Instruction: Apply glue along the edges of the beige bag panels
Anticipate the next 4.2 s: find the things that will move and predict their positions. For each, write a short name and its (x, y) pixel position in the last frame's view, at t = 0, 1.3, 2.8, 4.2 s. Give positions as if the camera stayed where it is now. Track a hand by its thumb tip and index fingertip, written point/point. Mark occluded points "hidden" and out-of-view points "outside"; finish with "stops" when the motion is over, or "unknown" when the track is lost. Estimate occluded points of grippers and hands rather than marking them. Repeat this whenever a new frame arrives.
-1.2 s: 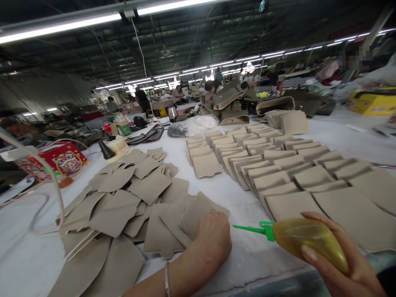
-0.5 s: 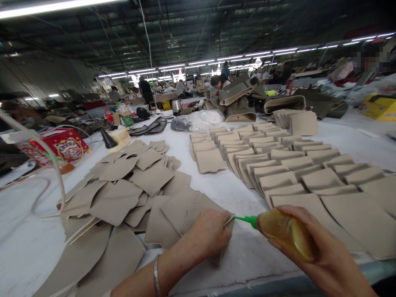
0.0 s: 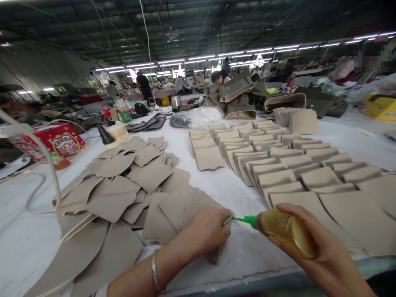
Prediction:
amber glue bottle with green nozzle: (282, 229) hidden (282, 252) (284, 235)
left hand: (223, 227)/(231, 225) (220, 224)/(233, 215) (221, 223)/(230, 213) (221, 223)/(230, 212)

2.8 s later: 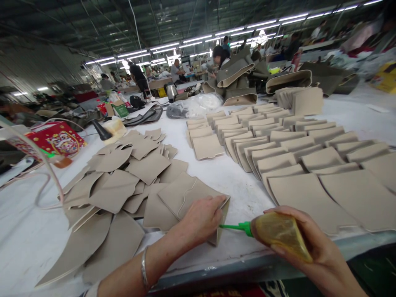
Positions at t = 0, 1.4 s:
amber glue bottle with green nozzle: (277, 233) (281, 217)
right hand: (271, 241)/(274, 215) (277, 222)/(282, 200)

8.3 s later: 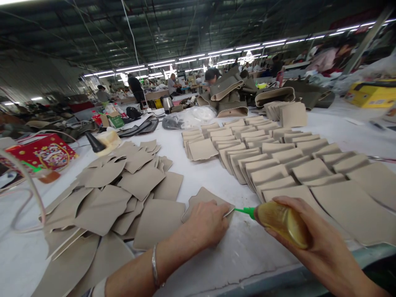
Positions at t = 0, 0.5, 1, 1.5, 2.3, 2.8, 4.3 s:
amber glue bottle with green nozzle: (280, 220) (283, 221) (284, 221) (283, 230) (280, 243) (282, 239) (283, 223)
left hand: (221, 218)/(227, 214) (224, 217)/(232, 211) (225, 218)/(232, 210) (223, 219)/(230, 207) (226, 221)/(229, 206) (227, 221)/(229, 209) (223, 220)/(230, 209)
right hand: (271, 224)/(273, 202) (273, 225)/(275, 203) (276, 222)/(279, 202) (276, 235)/(279, 211) (275, 248)/(276, 221) (275, 247)/(278, 221) (277, 227)/(282, 207)

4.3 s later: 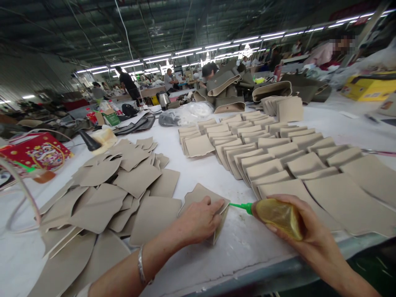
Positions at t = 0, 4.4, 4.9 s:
beige bag panel: (205, 207) hidden (193, 151)
beige bag panel: (155, 219) hidden (177, 234)

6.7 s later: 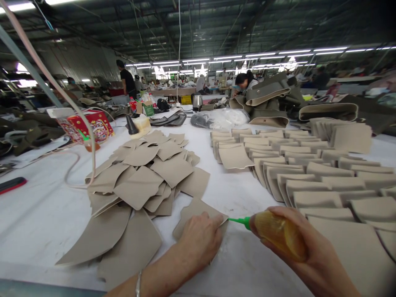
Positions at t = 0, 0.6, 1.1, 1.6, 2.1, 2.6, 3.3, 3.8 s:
amber glue bottle with green nozzle: (277, 232) (278, 234) (279, 229) (279, 244) (281, 255) (278, 268) (276, 273) (279, 250)
left hand: (216, 229)/(222, 228) (218, 232)/(222, 228) (217, 235)/(223, 224) (218, 235)/(224, 220) (218, 235)/(223, 220) (221, 238)/(223, 220) (221, 237)/(222, 219) (220, 234)/(224, 220)
right hand: (268, 236)/(269, 214) (269, 233)/(272, 211) (272, 234)/(276, 212) (272, 243)/(274, 219) (274, 254)/(275, 229) (273, 266)/(273, 239) (273, 270)/(272, 240) (271, 252)/(275, 228)

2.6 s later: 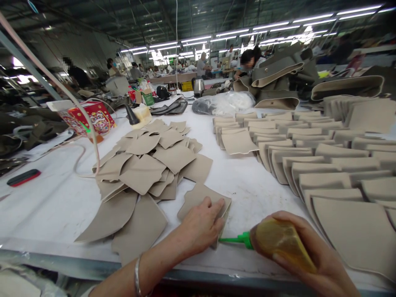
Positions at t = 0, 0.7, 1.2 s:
amber glue bottle with green nozzle: (278, 243) (277, 248) (280, 228)
right hand: (274, 241)/(274, 218) (273, 244)/(274, 219) (273, 229)/(277, 208)

